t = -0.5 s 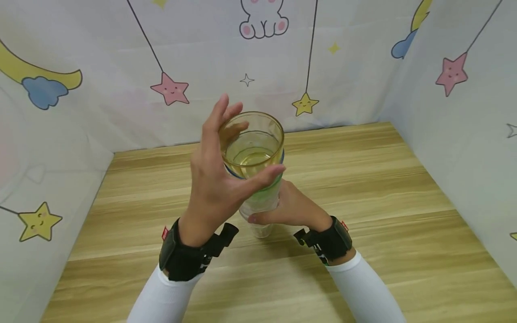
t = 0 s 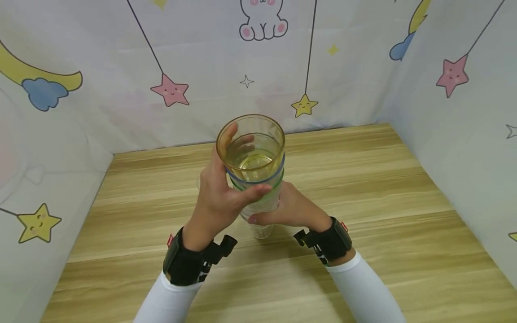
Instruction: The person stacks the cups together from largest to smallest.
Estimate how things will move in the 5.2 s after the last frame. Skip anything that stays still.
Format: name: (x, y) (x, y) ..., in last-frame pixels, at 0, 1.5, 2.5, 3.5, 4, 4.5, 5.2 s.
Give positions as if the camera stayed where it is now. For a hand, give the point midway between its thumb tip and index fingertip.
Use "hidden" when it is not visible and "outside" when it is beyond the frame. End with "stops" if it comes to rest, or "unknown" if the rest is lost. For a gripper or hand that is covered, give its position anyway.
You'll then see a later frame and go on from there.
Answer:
left hand: (248, 155) (242, 184) (223, 180) (212, 177) (213, 180) stops

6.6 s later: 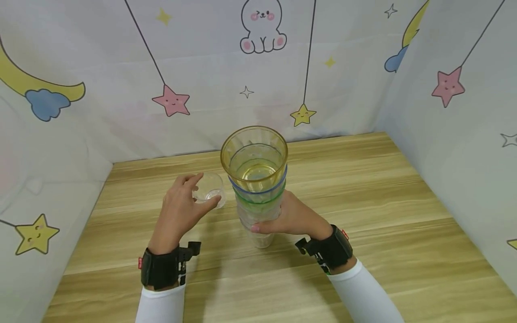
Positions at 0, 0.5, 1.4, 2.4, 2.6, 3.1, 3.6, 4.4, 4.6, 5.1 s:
small clear plastic cup: (209, 191) (208, 188) (204, 184) (198, 182) (190, 177) (183, 171) (173, 162) (180, 147) (196, 146) (223, 141)
left hand: (208, 185) (207, 182) (200, 178) (187, 177) (177, 174) (165, 168) (153, 162) (153, 156) (167, 156) (194, 136)

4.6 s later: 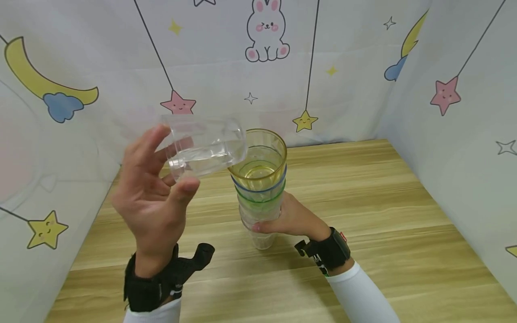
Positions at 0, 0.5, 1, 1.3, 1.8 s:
small clear plastic cup: (204, 146) (229, 141) (254, 157) stops
left hand: (179, 154) (203, 137) (238, 149) (239, 155) (246, 173)

